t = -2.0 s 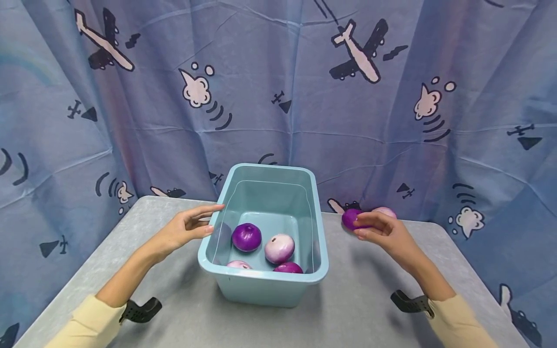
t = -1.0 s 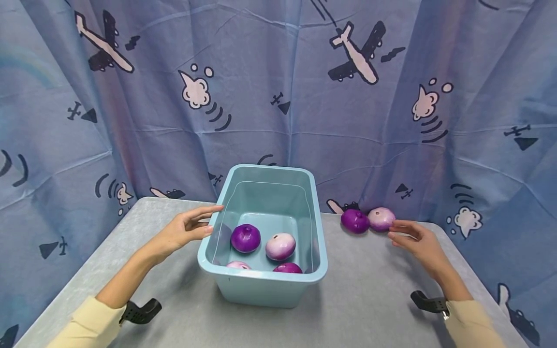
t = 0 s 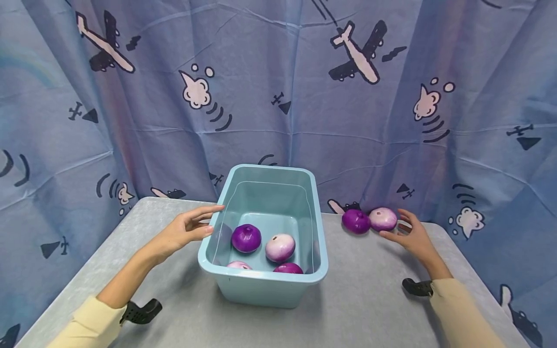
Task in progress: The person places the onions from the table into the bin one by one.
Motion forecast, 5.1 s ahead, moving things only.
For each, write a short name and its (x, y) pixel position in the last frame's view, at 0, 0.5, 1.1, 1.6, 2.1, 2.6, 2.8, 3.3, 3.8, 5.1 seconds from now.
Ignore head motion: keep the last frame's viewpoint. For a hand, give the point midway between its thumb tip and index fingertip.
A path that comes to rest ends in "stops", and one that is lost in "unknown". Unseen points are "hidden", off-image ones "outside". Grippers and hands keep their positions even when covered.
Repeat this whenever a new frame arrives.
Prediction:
pale pink and purple onion: (383, 219) (383, 219) (386, 220) (388, 220) (387, 218) (383, 221) (381, 222) (367, 218) (352, 203) (265, 261)
right hand: (399, 220) (394, 218) (396, 219) (401, 218) (402, 218) (397, 219) (394, 220) (381, 216) (366, 202) (327, 195)

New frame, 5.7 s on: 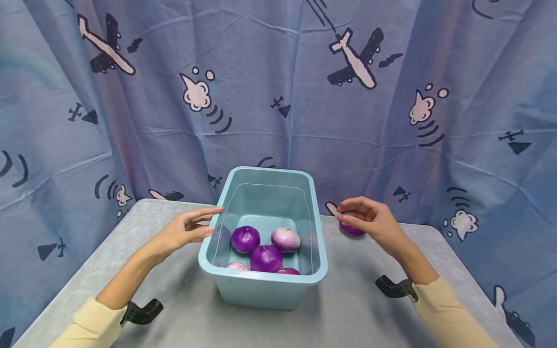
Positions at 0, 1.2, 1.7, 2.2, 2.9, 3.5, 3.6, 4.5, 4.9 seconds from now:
dark purple onion: (353, 225) (353, 225) (353, 225) (354, 223) (357, 222) (355, 220) (355, 220) (346, 209) (337, 198)
right hand: (351, 213) (377, 214) (367, 218) (360, 220) (363, 219) (363, 218) (363, 218) (355, 206) (345, 195)

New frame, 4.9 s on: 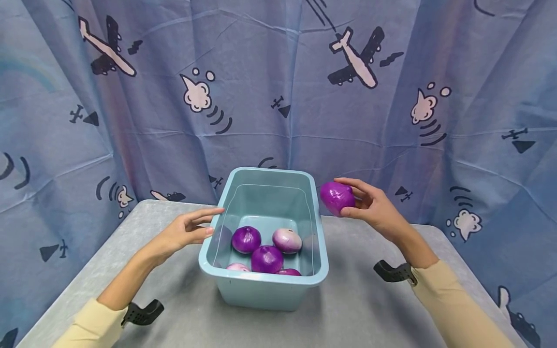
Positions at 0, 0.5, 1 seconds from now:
dark purple onion: (337, 198) (310, 194) (293, 195)
right hand: (346, 195) (319, 193) (302, 194)

